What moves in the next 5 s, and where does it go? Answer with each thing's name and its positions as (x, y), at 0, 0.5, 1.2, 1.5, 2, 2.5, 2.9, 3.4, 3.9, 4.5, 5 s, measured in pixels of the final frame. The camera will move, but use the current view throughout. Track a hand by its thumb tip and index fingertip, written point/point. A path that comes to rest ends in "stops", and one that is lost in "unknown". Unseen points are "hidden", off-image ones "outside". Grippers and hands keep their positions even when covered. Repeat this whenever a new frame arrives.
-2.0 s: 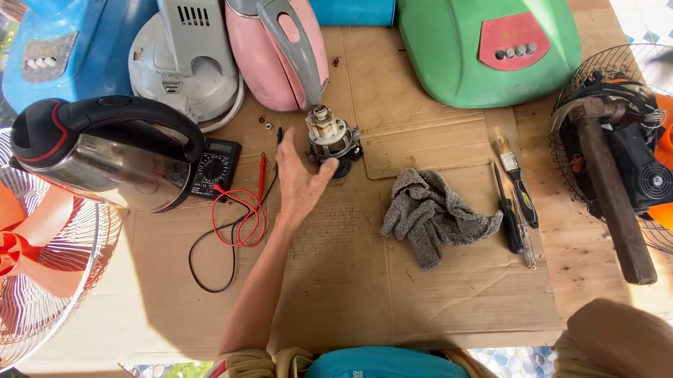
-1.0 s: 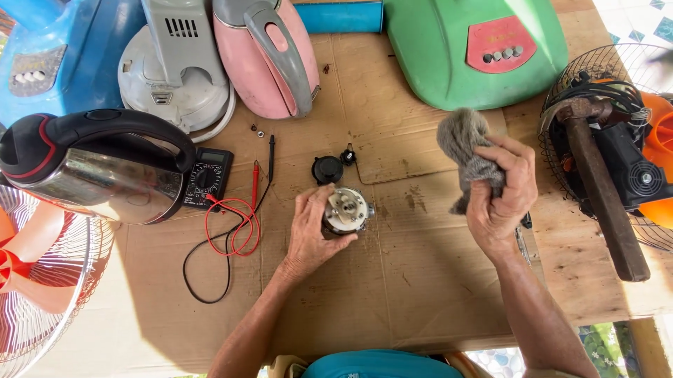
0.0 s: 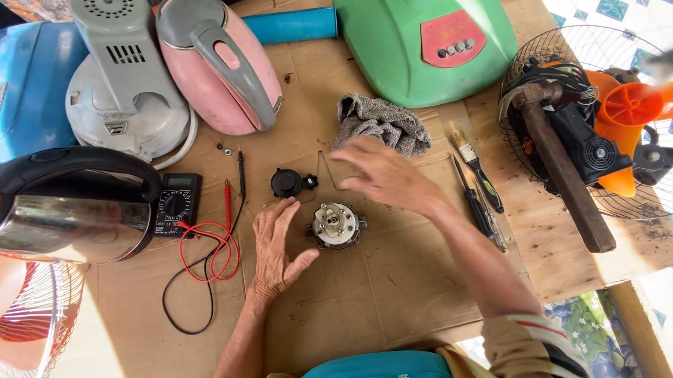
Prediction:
small electric motor with white top: (335, 226) (329, 221) (317, 229) (309, 228) (303, 230) (295, 228) (297, 228) (298, 228) (305, 233) stops
clear-handled tester screwdriver: (491, 218) (491, 218) (512, 225) (400, 233) (323, 239) (322, 235) (321, 233) (319, 228) stops
left hand: (321, 254)/(300, 202) (340, 246)/(313, 197) (325, 253)/(295, 207) (323, 250)/(290, 207) (309, 246)/(282, 208) (307, 248)/(277, 208) (307, 248)/(278, 208) (310, 247)/(279, 209) (315, 250)/(284, 209) stops
right hand: (345, 177)/(332, 154) (484, 208)/(484, 191) (526, 231)/(539, 223) (413, 224)/(416, 205) (317, 224)/(319, 213) (323, 223)/(319, 218) (325, 224)/(323, 218) (323, 220)/(322, 212) (319, 222)/(321, 214) (316, 221)/(324, 214) (310, 230)/(318, 228)

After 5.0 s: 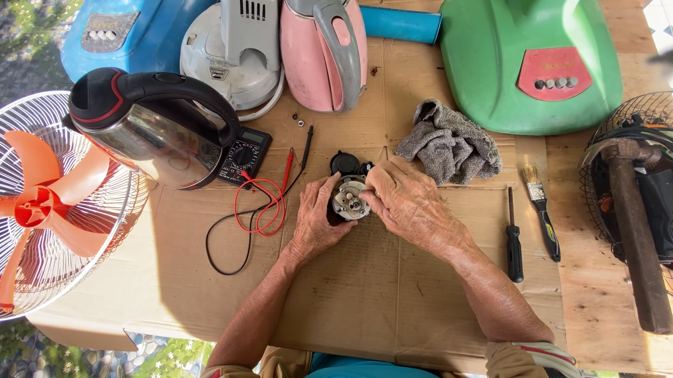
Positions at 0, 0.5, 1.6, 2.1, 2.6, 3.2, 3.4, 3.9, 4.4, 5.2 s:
small electric motor with white top: (350, 201) (350, 200) (349, 200) (350, 199) (348, 198) (350, 199) (351, 199) (362, 175) stops
clear-handled tester screwdriver: (381, 180) (381, 179) hidden hidden hidden (369, 181) (367, 178) (366, 148) (392, 143) (402, 145)
left hand: (354, 223)/(339, 172) (353, 225)/(337, 173) (353, 225)/(337, 175) (352, 225)/(336, 174) (353, 223)/(336, 173) (352, 224)/(338, 173) (354, 223)/(341, 173) (359, 200)/(356, 149) stops
right hand: (364, 192)/(372, 191) (364, 185)/(378, 174) (364, 196)/(373, 178) (377, 178)/(389, 162) (374, 181)/(384, 163) (367, 183)/(354, 166) (360, 183)/(356, 166) (368, 154)/(363, 139) (390, 135)/(389, 128) (401, 134)/(409, 124)

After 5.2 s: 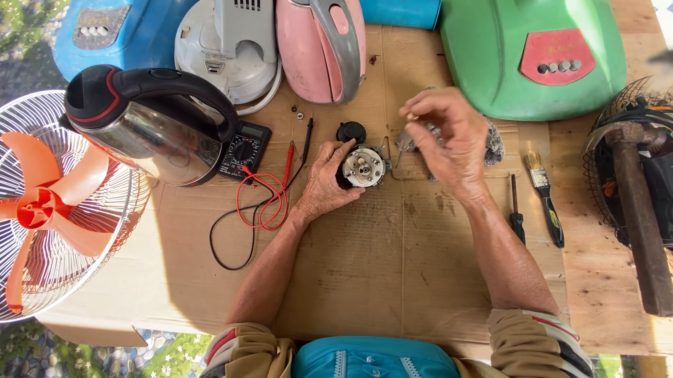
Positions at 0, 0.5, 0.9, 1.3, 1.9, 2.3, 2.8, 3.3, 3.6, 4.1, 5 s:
clear-handled tester screwdriver: (406, 136) (400, 137) (421, 131) (412, 143) (408, 150) (408, 148) (402, 153) (396, 154) stops
right hand: (404, 125)/(412, 115) (391, 134)/(399, 123) (409, 131)/(412, 123) (401, 142)/(404, 136) (398, 149)/(401, 143) (397, 149)/(399, 143) (384, 152)/(398, 140) (381, 156)/(397, 138) (387, 147)/(391, 133) (387, 148)/(389, 127) (388, 151)/(384, 131)

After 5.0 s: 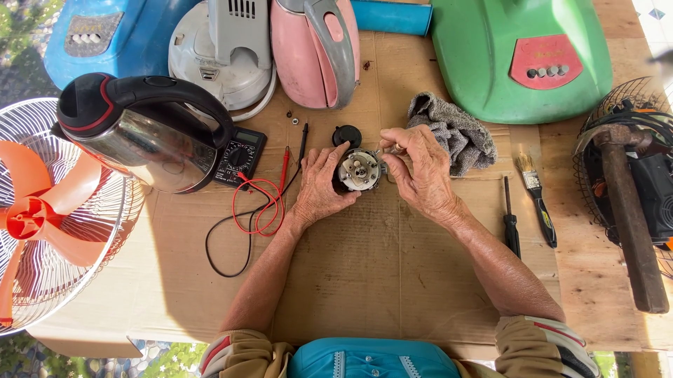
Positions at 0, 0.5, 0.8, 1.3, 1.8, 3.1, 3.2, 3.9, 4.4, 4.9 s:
clear-handled tester screwdriver: (391, 150) (395, 147) hidden hidden hidden (393, 145) (393, 146) (385, 154) (381, 173) (379, 171)
small metal screw: hidden hidden (376, 165) (387, 168) (388, 184) stops
right hand: (385, 152)/(381, 132) (404, 146)/(391, 138) (380, 167)/(378, 164) (392, 168)/(396, 166) (414, 158)/(402, 144) (381, 145)/(380, 138) (374, 156)/(383, 134) (378, 154)/(373, 136) (374, 178)/(376, 165) (368, 191)/(365, 176)

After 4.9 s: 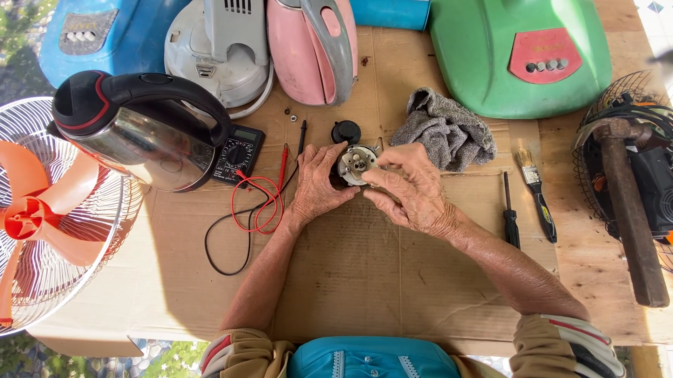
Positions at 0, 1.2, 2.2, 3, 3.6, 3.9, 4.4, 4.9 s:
clear-handled tester screwdriver: (379, 171) (374, 161) (378, 156) stops
right hand: (368, 191)/(364, 176) (375, 159)/(361, 154) (373, 155)/(372, 142) (366, 158)/(368, 144) (379, 151)/(370, 136) (376, 155)/(370, 139) (380, 150)/(368, 139) (371, 157)/(365, 141)

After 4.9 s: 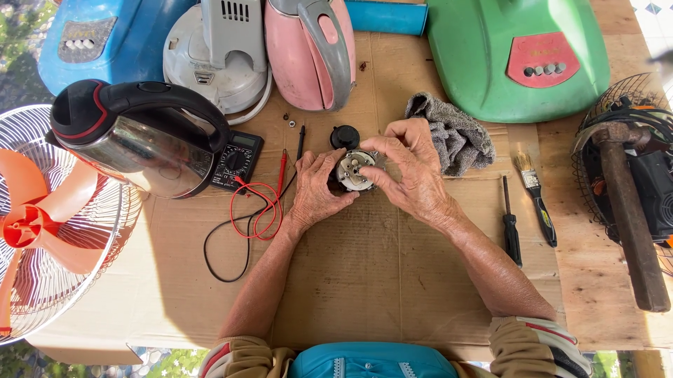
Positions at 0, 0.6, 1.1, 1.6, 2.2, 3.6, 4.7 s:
clear-handled tester screwdriver: (379, 155) (386, 146) (446, 178) (471, 178) (420, 150) (382, 157) (368, 176)
small metal screw: hidden hidden (375, 173) (397, 179) (399, 186) hidden hidden
right hand: (371, 158)/(365, 141) (398, 147)/(382, 138) (376, 178)/(380, 167) (403, 184)/(404, 182) (403, 159)/(394, 143) (367, 167)/(372, 141) (367, 181)/(364, 170)

